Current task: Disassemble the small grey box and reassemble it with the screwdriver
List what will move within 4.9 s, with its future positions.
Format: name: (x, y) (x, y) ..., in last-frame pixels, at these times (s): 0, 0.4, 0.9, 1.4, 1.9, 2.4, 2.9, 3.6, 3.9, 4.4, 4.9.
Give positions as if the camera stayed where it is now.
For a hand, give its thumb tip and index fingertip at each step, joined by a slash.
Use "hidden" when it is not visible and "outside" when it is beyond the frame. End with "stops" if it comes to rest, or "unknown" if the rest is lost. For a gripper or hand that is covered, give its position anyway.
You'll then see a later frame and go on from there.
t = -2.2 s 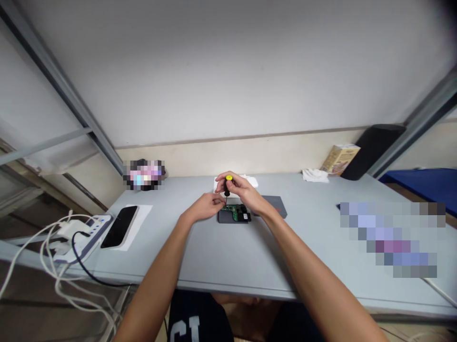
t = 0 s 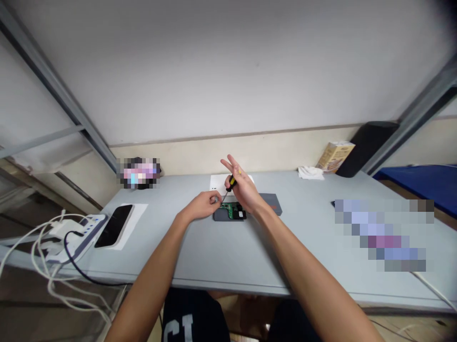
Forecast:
black and yellow screwdriver: (229, 186) (230, 186) (227, 186) (229, 186) (227, 186) (226, 187) (232, 182) (249, 176) (247, 176) (253, 176) (255, 178)
left hand: (217, 205)/(220, 206) (218, 205)/(219, 207) (219, 205)/(220, 207) (219, 204)/(221, 207) (218, 205)/(220, 207) (218, 205)/(220, 207) (218, 205)/(221, 205) (239, 220)/(240, 207) (239, 221)/(240, 205) (239, 222)/(240, 205) (240, 215)/(238, 201)
right hand: (233, 164)/(226, 156) (241, 162)/(226, 166) (237, 164)/(226, 168) (238, 163)/(227, 168) (235, 164)/(224, 169) (229, 170)/(226, 172) (236, 166)/(236, 167) (251, 163)/(254, 165) (251, 164)/(255, 167) (261, 159)/(264, 164) (266, 155)/(264, 165)

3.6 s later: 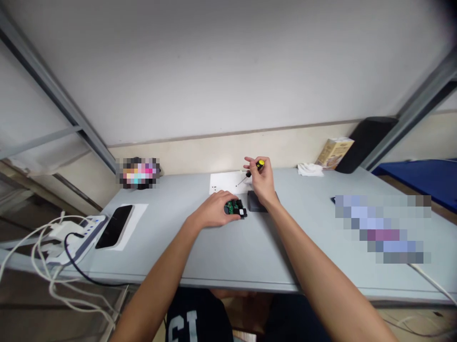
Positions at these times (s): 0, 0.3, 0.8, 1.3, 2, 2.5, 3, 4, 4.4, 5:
black and yellow screwdriver: (249, 174) (247, 174) (253, 173) (255, 175) (252, 174) (249, 174) (245, 183) stops
left hand: (240, 218)/(240, 205) (240, 218)/(241, 203) (239, 220)/(241, 203) (241, 213)/(238, 199) (233, 194)/(230, 199) (233, 194)/(232, 200) (239, 221)/(239, 199) (236, 209)/(236, 207) stops
right hand: (251, 161)/(254, 163) (251, 162)/(255, 164) (261, 157)/(264, 162) (266, 152)/(264, 162) (262, 153)/(259, 162) (257, 155)/(256, 159) (242, 166)/(245, 170) (245, 165)/(248, 170) stops

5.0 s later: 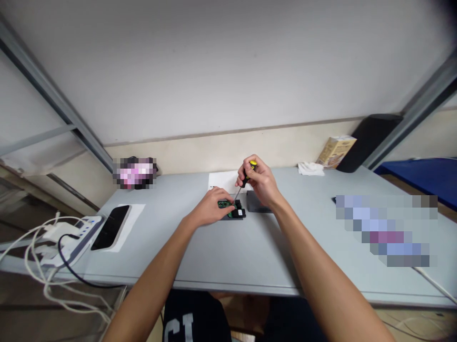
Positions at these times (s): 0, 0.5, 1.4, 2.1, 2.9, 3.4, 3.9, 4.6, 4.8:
left hand: (235, 208)/(235, 206) (237, 219)/(238, 202) stops
right hand: (243, 165)/(248, 169) (238, 169)/(242, 173) (242, 173)/(246, 177) (245, 166)/(240, 173) (253, 160)/(240, 166) (250, 162)/(244, 166) (250, 166)/(249, 170) (254, 160)/(244, 169) (245, 169)/(250, 173)

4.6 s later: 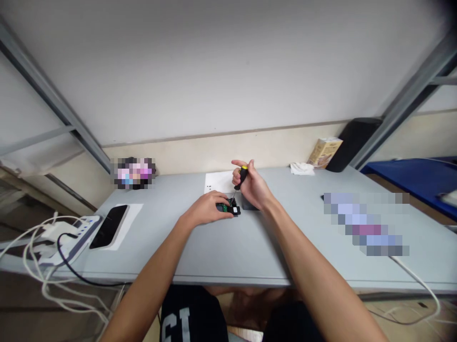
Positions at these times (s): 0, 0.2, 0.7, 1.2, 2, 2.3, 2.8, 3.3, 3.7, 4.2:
black and yellow screwdriver: (240, 181) (241, 185) (243, 185) (248, 172) (271, 193) (257, 198) (250, 200) (255, 199) (259, 197) (253, 200)
grey vented box cover: (248, 204) (248, 204) (248, 204) (248, 204) (252, 199) (239, 205) (233, 206) (237, 203) (239, 203) (232, 206)
left hand: (233, 217)/(231, 210) (233, 217)/(231, 210) (233, 217)/(232, 210) (233, 217)/(232, 210) (216, 220)/(218, 196) (222, 221)/(222, 196) (225, 221)/(224, 194) (224, 217)/(224, 193) (225, 218)/(225, 193) (227, 222)/(225, 194)
right hand: (247, 160)/(239, 169) (239, 169)/(244, 173) (239, 168)/(245, 171) (243, 163)/(243, 162) (256, 201)/(253, 194) (245, 210)/(242, 201) (242, 215)/(238, 204) (248, 211)/(241, 201) (248, 205)/(244, 200) (241, 216)/(238, 205)

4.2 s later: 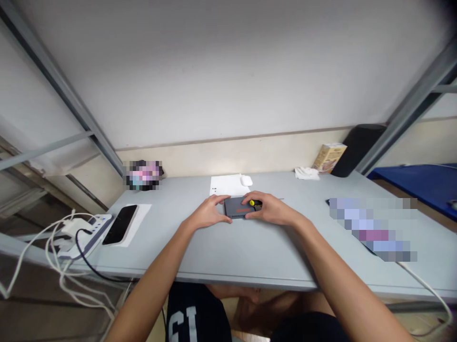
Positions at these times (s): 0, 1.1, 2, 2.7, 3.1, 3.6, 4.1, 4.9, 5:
black and yellow screwdriver: (258, 202) (238, 189) (239, 187) (237, 190) (238, 189) (242, 184) (281, 181) (275, 184) (274, 184)
grey box base with green circuit board: (227, 211) (234, 208) (234, 207) (234, 207) (234, 207) (234, 207) (239, 208) stops
grey vented box cover: (238, 207) (234, 198) (234, 198) (234, 198) (234, 198) (234, 198) (239, 199) (243, 200) (243, 199)
left hand: (232, 223)/(231, 196) (213, 196)/(218, 189) (214, 192)/(215, 187) (212, 192)/(215, 192) (210, 190)/(215, 193) (215, 189)/(219, 191) (240, 200)/(243, 193) (244, 203)/(247, 199) (245, 203)/(247, 200)
right hand: (246, 217)/(243, 207) (242, 191)/(242, 185) (246, 188)/(243, 183) (244, 190)/(242, 186) (244, 190)/(242, 186) (251, 181)/(248, 181) (294, 162)/(290, 174) (285, 167)/(282, 178) (280, 168)/(278, 176)

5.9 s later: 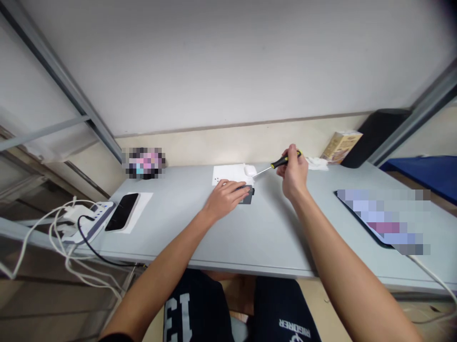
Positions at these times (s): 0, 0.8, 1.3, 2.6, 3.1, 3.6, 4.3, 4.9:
black and yellow screwdriver: (278, 163) (241, 175) (239, 175) (243, 168) (246, 167) (266, 163) (249, 168) (279, 163)
grey box base with green circuit board: (245, 199) (236, 197) stops
grey vented box cover: (248, 191) (236, 187) stops
left hand: (245, 193)/(251, 191) (212, 180)/(216, 180) (215, 183)/(217, 180) (219, 176)/(221, 179) (223, 179)/(223, 177) (220, 182)/(223, 188) (224, 187)/(229, 184) (226, 185)/(231, 181)
right hand: (294, 141)/(286, 157) (246, 168)/(242, 172) (246, 168)/(241, 172) (254, 161)/(249, 162) (260, 157)/(251, 158) (284, 144)/(271, 154) (258, 157)/(250, 160) (292, 142)/(281, 156)

